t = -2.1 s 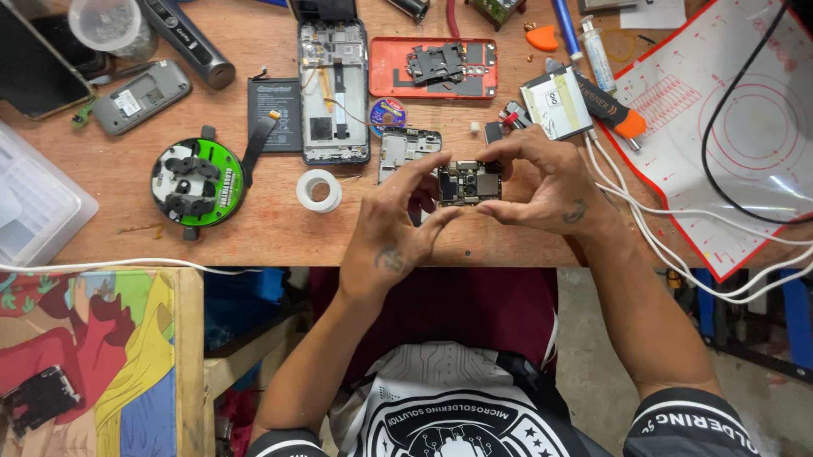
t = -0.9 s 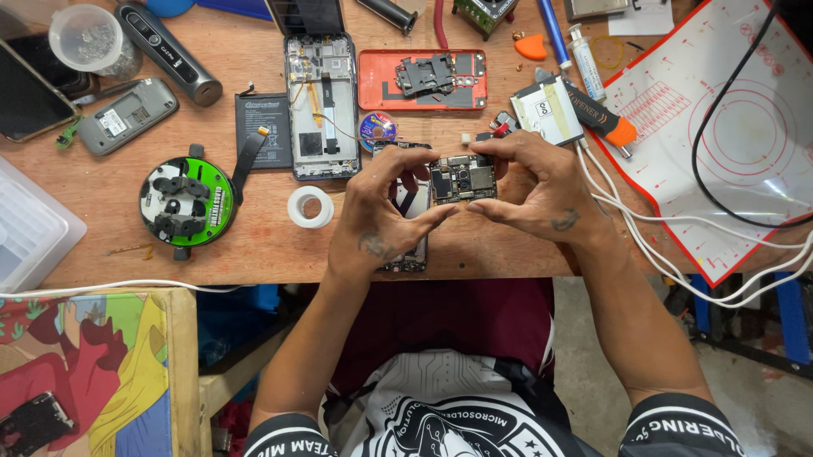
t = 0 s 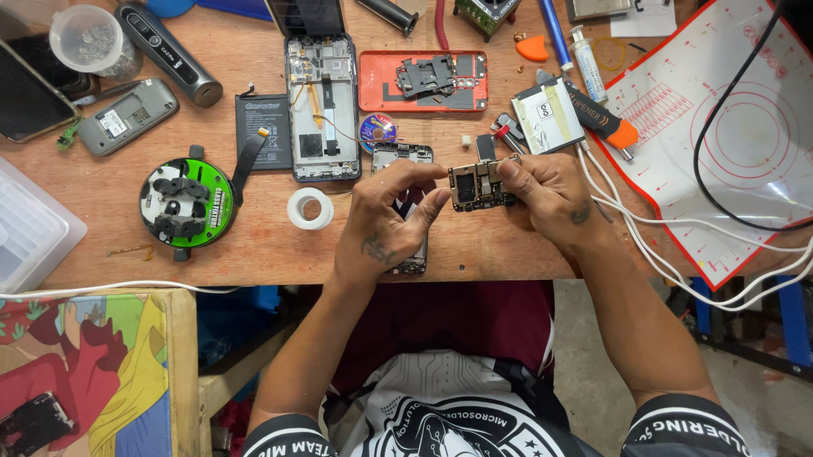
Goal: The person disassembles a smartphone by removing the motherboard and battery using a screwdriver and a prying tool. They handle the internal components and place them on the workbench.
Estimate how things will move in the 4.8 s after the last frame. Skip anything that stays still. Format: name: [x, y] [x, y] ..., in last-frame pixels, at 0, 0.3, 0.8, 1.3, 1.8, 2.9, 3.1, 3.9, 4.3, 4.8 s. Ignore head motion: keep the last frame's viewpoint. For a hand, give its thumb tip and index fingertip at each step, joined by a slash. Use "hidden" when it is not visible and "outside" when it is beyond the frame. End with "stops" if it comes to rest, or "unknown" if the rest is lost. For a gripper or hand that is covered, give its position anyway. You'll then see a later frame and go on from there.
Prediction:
phone motherboard: [483, 185] [477, 196] [466, 203] [471, 208] [472, 193] stops
left hand: [451, 193]/[445, 176] [447, 191]/[442, 191] [439, 189]/[437, 195] [445, 193]/[438, 202] [431, 179]/[428, 181] [400, 161]/[399, 166] [401, 162]/[398, 169] [441, 263]/[380, 208] [430, 252]/[366, 193] [434, 250]/[379, 198]
right hand: [505, 165]/[507, 200] [497, 170]/[482, 198] [479, 201]/[474, 195] [472, 218]/[477, 203] [479, 201]/[479, 183] [478, 223]/[480, 186] [480, 215]/[480, 182] [477, 217]/[477, 177] [479, 218]/[480, 177] [479, 224]/[478, 181]

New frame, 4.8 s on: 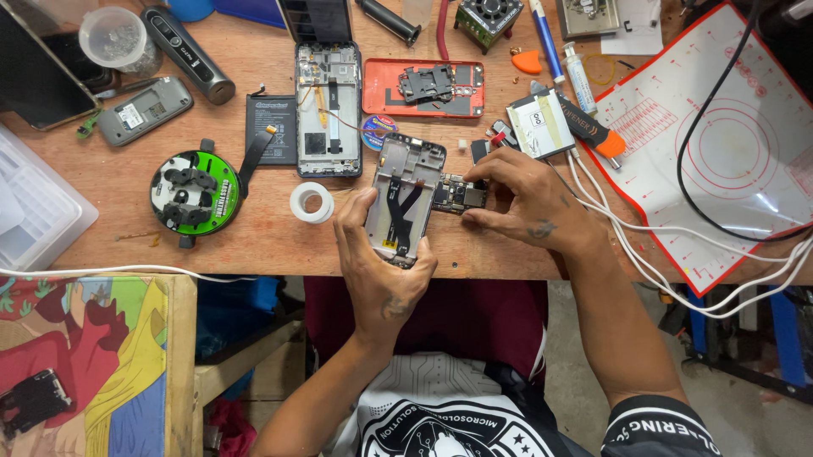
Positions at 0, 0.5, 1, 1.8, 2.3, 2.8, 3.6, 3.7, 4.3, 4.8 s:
phone motherboard: [459, 194] [459, 194] [459, 194] [459, 194] [459, 194] [459, 194] [459, 194] [459, 194] [465, 190] [498, 168]
phone frame with black flex cables: [404, 199] [411, 159] [457, 175] [476, 165] [477, 163] [473, 161] [386, 140] [387, 141] [396, 140] [404, 159]
left hand: [423, 242]/[371, 188] [432, 207]/[373, 150] [455, 226]/[414, 147] [413, 213]/[420, 180] [447, 231]/[426, 172] [440, 229]/[419, 169] [354, 195]/[371, 181] [353, 194]/[369, 178] [372, 187]/[389, 177] [369, 208]/[368, 173]
right hand: [468, 219]/[468, 178] [469, 218]/[466, 175] [481, 183]/[486, 129] [506, 161]/[516, 99] [511, 156]/[518, 95] [508, 160]/[518, 96] [470, 211]/[474, 166] [472, 222]/[474, 169] [472, 220]/[478, 173] [509, 194]/[522, 160]

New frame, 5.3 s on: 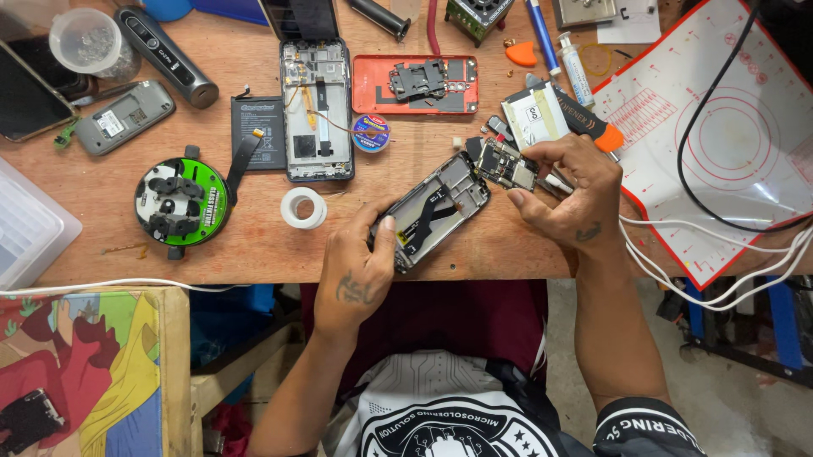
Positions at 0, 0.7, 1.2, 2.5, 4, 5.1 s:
phone motherboard: [506, 166] [468, 174] [454, 143] [440, 189] [441, 190] [457, 173]
left hand: [390, 217]/[397, 202] [438, 223]/[405, 170] [435, 144]/[438, 114] [425, 159]/[436, 155] [431, 163]/[443, 157] [448, 171]/[446, 159]
right hand: [515, 191]/[529, 155] [469, 199]/[488, 155] [460, 152]/[479, 119] [453, 178]/[452, 160] [462, 186]/[459, 170] [457, 158]/[462, 146]

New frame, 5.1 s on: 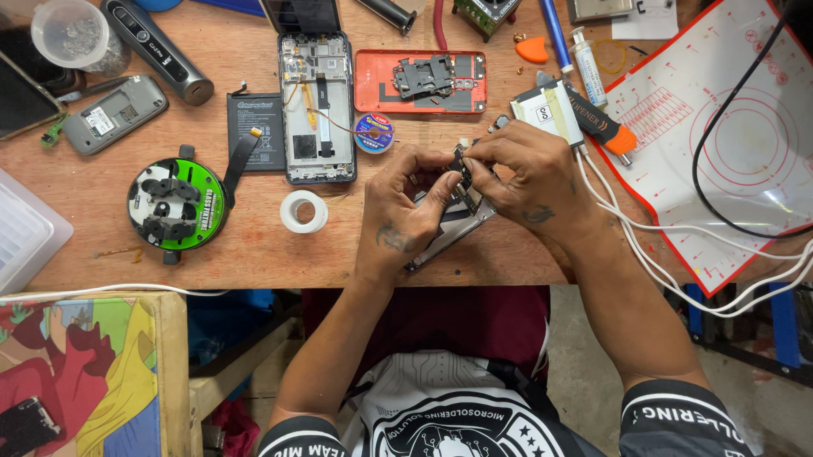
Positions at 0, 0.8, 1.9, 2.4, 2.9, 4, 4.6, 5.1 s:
phone motherboard: [466, 180] [464, 180] [459, 187] [454, 189] [451, 187] [435, 166] [439, 161] [442, 169]
left hand: [457, 178]/[455, 165] [450, 171]/[447, 160] [441, 171]/[439, 160] [442, 173]/[441, 164] [438, 169]/[437, 159] [419, 162]/[414, 143] [427, 165]/[414, 131] [430, 163]/[423, 132]
right hand: [467, 165]/[472, 152] [479, 152]/[480, 150] [462, 155]/[464, 151] [462, 158]/[466, 151] [467, 160]/[461, 151] [466, 95]/[460, 90] [460, 166]/[461, 152] [445, 169]/[445, 152]

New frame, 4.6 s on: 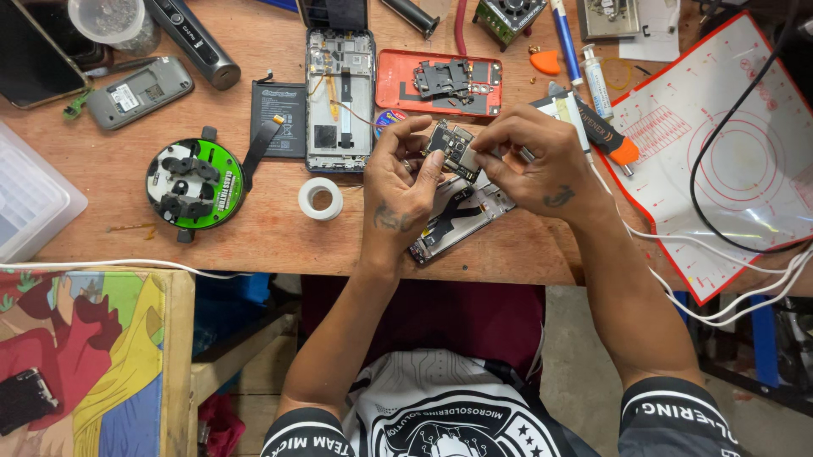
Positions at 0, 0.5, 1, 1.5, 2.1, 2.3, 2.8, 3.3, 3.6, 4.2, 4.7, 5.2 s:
phone motherboard: [455, 152] [457, 160] [459, 166] [458, 166] [459, 166] [460, 172] [462, 172] [459, 162] [460, 160] [453, 157] stops
small black camera module: hidden hidden hidden hidden hidden hidden hidden [475, 143] [471, 141] [469, 141] [478, 91] [476, 92]
left hand: [443, 155]/[432, 122] [446, 154]/[440, 124] [448, 158]/[448, 133] [447, 158]/[446, 134] [447, 153]/[442, 134] [452, 158]/[446, 136] [448, 157]/[446, 138] [445, 154]/[440, 131] [449, 160]/[442, 128] [441, 151]/[438, 122] stops
right hand: [475, 158]/[477, 144] [460, 160]/[462, 143] [460, 169]/[458, 150] [459, 171]/[467, 159] [463, 171]/[455, 156] [461, 178]/[456, 159] [466, 169]/[470, 149] [471, 155]/[476, 127] [466, 154]/[467, 128] [481, 147]/[478, 136] [480, 85]/[483, 75] [483, 131]/[484, 107]

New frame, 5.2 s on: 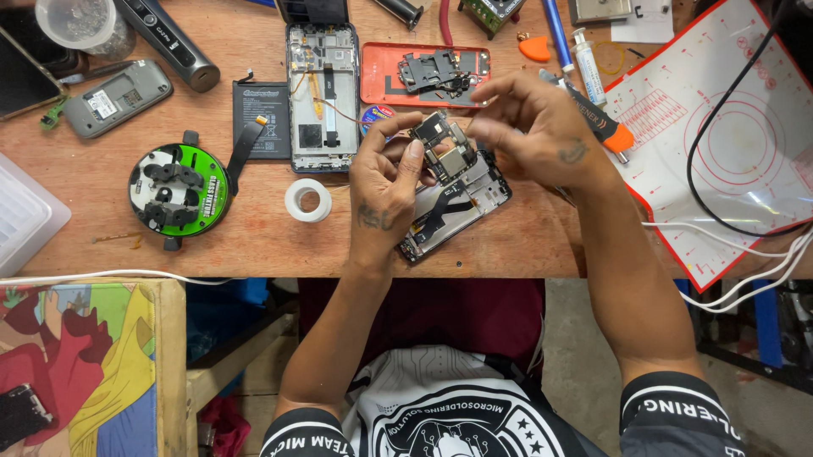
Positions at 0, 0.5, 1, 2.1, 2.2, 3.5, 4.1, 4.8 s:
phone motherboard: [445, 147] [453, 143] [460, 152] [473, 141] [463, 147] [456, 152] [451, 159] [452, 168]
left hand: [420, 140]/[422, 116] [417, 144]/[427, 131] [425, 171]/[431, 122] [454, 174]/[453, 139] [437, 153]/[452, 140] [416, 153]/[419, 149] [416, 157]/[423, 134] [416, 165]/[421, 146]
right hand: [472, 123]/[472, 98] [470, 137]/[458, 117] [475, 133]/[460, 119] [465, 182]/[465, 107] [448, 189]/[456, 114] [465, 183]/[466, 119] [463, 192]/[464, 130] [463, 200]/[462, 137]

